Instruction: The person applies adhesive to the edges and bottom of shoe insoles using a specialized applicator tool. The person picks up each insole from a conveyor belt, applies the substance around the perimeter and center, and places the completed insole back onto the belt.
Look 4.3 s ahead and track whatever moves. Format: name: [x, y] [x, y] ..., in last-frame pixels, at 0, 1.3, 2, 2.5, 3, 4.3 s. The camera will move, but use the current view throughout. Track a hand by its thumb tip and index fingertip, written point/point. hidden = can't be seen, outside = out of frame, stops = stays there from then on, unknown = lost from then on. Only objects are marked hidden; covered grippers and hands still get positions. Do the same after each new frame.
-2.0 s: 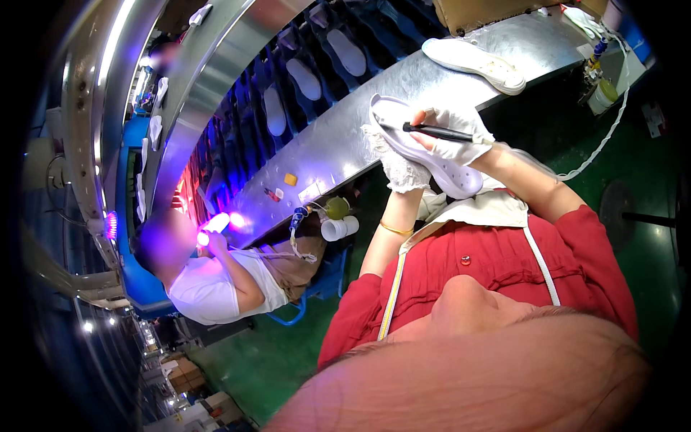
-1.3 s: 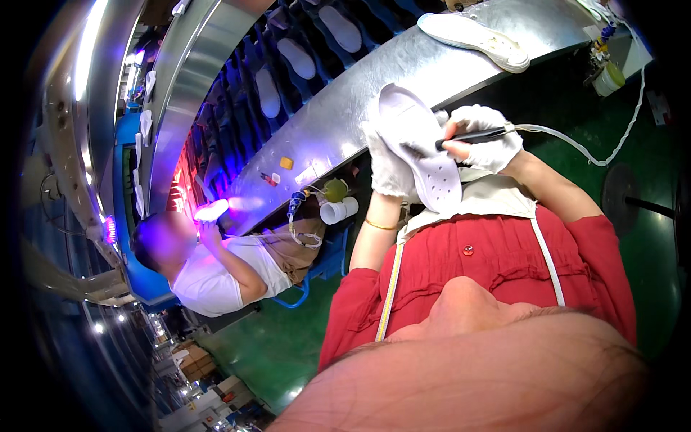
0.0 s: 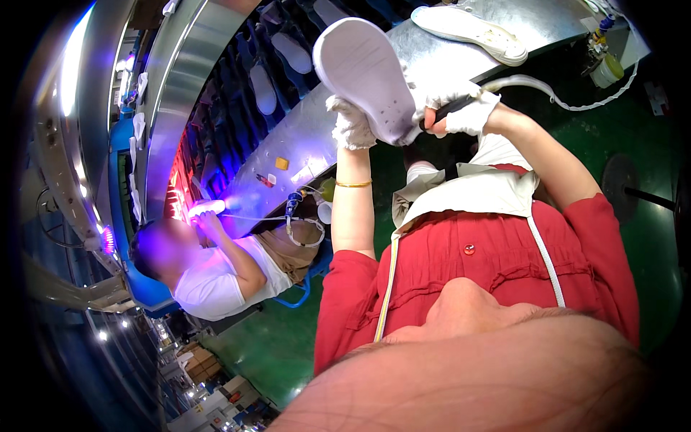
black adhesive brush with hose: [445, 110] [463, 66] [458, 101] [448, 109] [453, 129] [447, 108]
white shoe sole: [369, 82] [332, 94] [418, 109] [390, 100] [377, 92] [364, 62]
left hand: [323, 109]/[375, 60] [286, 91]/[326, 57] [375, 95]/[402, 74] [343, 93]/[365, 67] [327, 85]/[362, 58] [330, 89]/[359, 55]
right hand: [437, 130]/[429, 123] [443, 85]/[443, 76] [432, 106]/[430, 92] [431, 125]/[427, 113] [434, 140]/[432, 131] [427, 125]/[425, 118]

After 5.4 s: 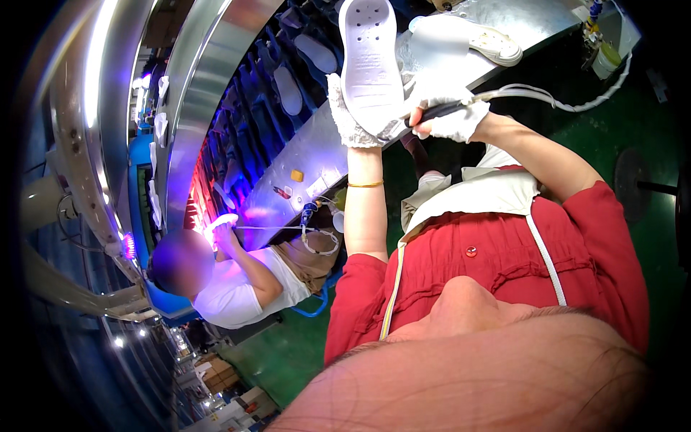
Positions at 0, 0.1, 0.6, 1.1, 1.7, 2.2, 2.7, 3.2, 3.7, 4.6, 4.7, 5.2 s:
black adhesive brush with hose: [436, 112] [440, 109] [430, 100] [464, 73] [447, 79] [437, 35] [455, 78] [460, 104] [454, 70] [452, 93] [458, 82] [459, 49]
white shoe sole: [373, 65] [379, 69] [406, 74] [414, 96] [392, 82] [396, 91] [396, 97] [390, 98] [379, 90] [370, 85] stops
left hand: [330, 79]/[369, 58] [331, 79]/[370, 59] [362, 67]/[388, 68] [383, 76]/[397, 76] [361, 98]/[386, 75] [359, 109]/[395, 79] [364, 115]/[391, 92] [364, 111]/[385, 90] [352, 110]/[376, 85] [334, 109]/[366, 79] [334, 111]/[363, 80] [325, 106]/[359, 74]
right hand: [421, 129]/[416, 121] [427, 134]/[421, 126] [425, 123]/[417, 117] [457, 105]/[449, 97] [418, 97]/[418, 95] [410, 55]/[412, 48] [434, 99]/[428, 88] [449, 106]/[439, 106] [430, 93]/[431, 88] [430, 105]/[428, 105] [432, 92]/[431, 91] [441, 54]/[438, 48]

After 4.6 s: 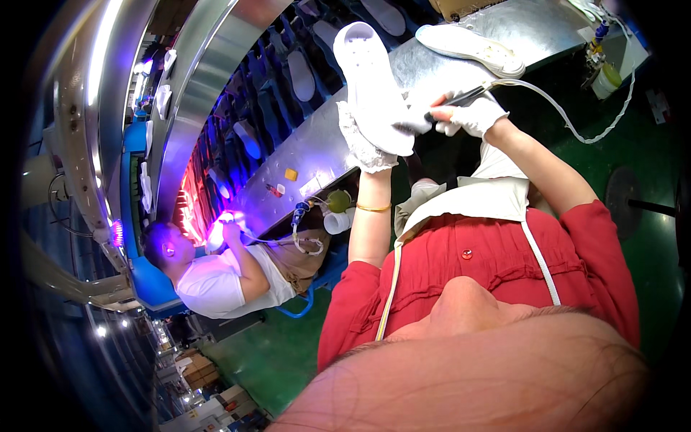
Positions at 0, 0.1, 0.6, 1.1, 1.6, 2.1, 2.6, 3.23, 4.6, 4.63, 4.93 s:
black adhesive brush with hose: [455, 103] [462, 92] [465, 61] [477, 72] [477, 83] [452, 91] [478, 84] [444, 105] [465, 133] [462, 135] [451, 126]
white shoe sole: [374, 89] [373, 93] [372, 92] outside outside outside outside hidden hidden hidden hidden
white shoe sole: [163, 100] [163, 100] [163, 100] [163, 100] [163, 100] [152, 92] [132, 65] [390, 169] [400, 134] [396, 131] [360, 118]
left hand: [337, 110]/[370, 83] [337, 111]/[368, 83] [330, 106]/[366, 77] [214, 17]/[205, 6] [185, 93]/[164, 85] [176, 92]/[169, 99] [135, 138]/[149, 116] [334, 144]/[382, 111] [366, 138]/[407, 113] [361, 137]/[403, 110] [333, 140]/[368, 93]
right hand: [432, 113]/[431, 113] [436, 100]/[434, 99] [448, 63]/[445, 58] [464, 73]/[462, 68] [458, 93]/[458, 81] [435, 101]/[434, 89] [456, 89]/[456, 78] [422, 118]/[425, 107] [443, 146]/[444, 139] [440, 146]/[441, 139] [425, 141]/[422, 135]

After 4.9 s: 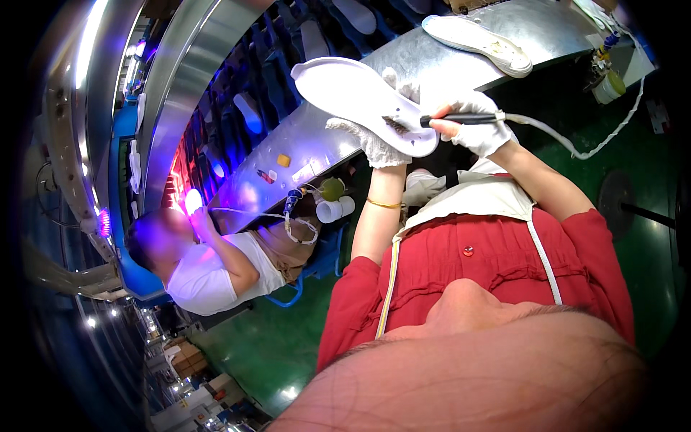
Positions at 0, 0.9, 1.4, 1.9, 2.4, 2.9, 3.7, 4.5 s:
black adhesive brush with hose: [460, 119] [448, 113] [449, 102] [450, 84] [464, 89] [473, 87] [453, 126] [459, 115]
white shoe sole: [365, 105] [368, 73] [390, 75] [387, 81] [388, 112] [419, 121] [396, 108] [387, 82]
left hand: [331, 128]/[370, 79] [325, 98]/[378, 57] [365, 52]/[397, 57] [362, 58]/[392, 65] [352, 111]/[378, 92] [388, 101]/[424, 87] [358, 96]/[388, 76] [345, 108]/[377, 74]
right hand: [431, 133]/[428, 126] [436, 129]/[433, 122] [439, 123]/[433, 116] [444, 106]/[437, 98] [436, 100]/[438, 93] [444, 91]/[443, 80] [435, 133]/[433, 124] [432, 125]/[431, 118]

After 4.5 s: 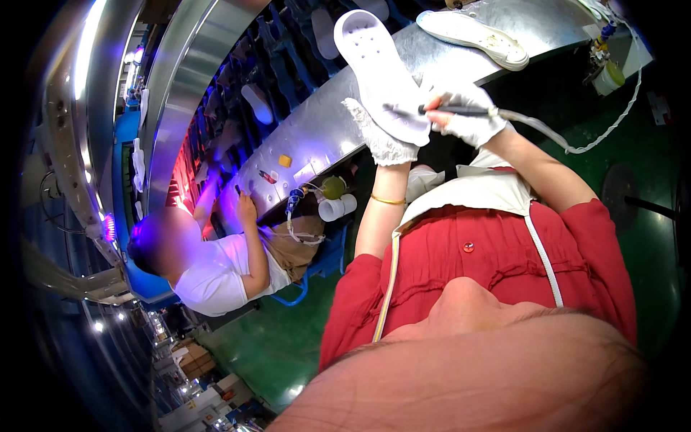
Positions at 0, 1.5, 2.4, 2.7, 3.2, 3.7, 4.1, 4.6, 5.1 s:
black adhesive brush with hose: [456, 110] [437, 109] [436, 95] [450, 75] [454, 77] [445, 87] [461, 77] [458, 76] [442, 104]
white shoe sole: [381, 79] [393, 63] [398, 57] [415, 81] [414, 88] [419, 82] [415, 99] [405, 67] [389, 78]
left hand: [343, 106]/[374, 72] [348, 63]/[386, 54] [348, 56]/[387, 49] [384, 59]/[407, 64] [397, 59]/[414, 67] [385, 61]/[411, 65] [398, 67]/[411, 73] [360, 67]/[396, 61] [363, 95]/[388, 72]
right hand: [429, 120]/[427, 113] [423, 125]/[417, 119] [426, 116]/[418, 109] [444, 108]/[435, 102] [459, 99]/[449, 93] [436, 105]/[427, 100] [457, 106]/[446, 100] [437, 107]/[434, 96] [416, 118]/[416, 109]

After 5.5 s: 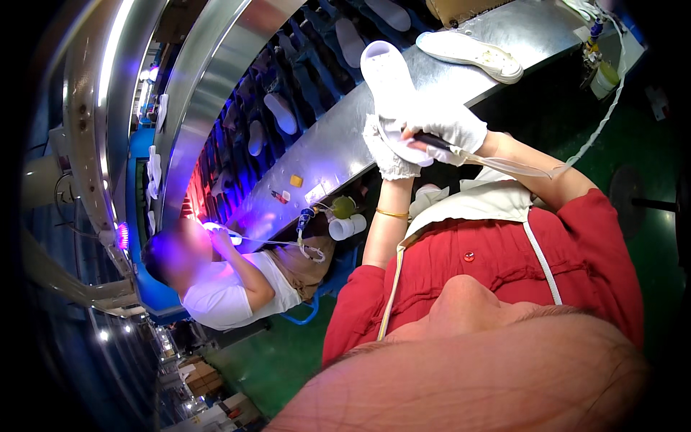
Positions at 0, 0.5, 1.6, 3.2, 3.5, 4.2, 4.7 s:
black adhesive brush with hose: [432, 140] [447, 61] [464, 146] [507, 71] [510, 84] [514, 59] [510, 44]
white shoe sole: [395, 103] [412, 111] [387, 106] outside outside hidden hidden
left hand: [371, 121]/[392, 109] [382, 121]/[415, 98] [366, 121]/[387, 101] outside outside [384, 136]/[372, 124] [398, 155]/[370, 121]
right hand: [417, 138]/[413, 133] [424, 74]/[423, 68] [459, 146]/[454, 153] [488, 72]/[487, 63] [488, 90]/[488, 79] [500, 62]/[499, 53] [500, 38]/[497, 34]

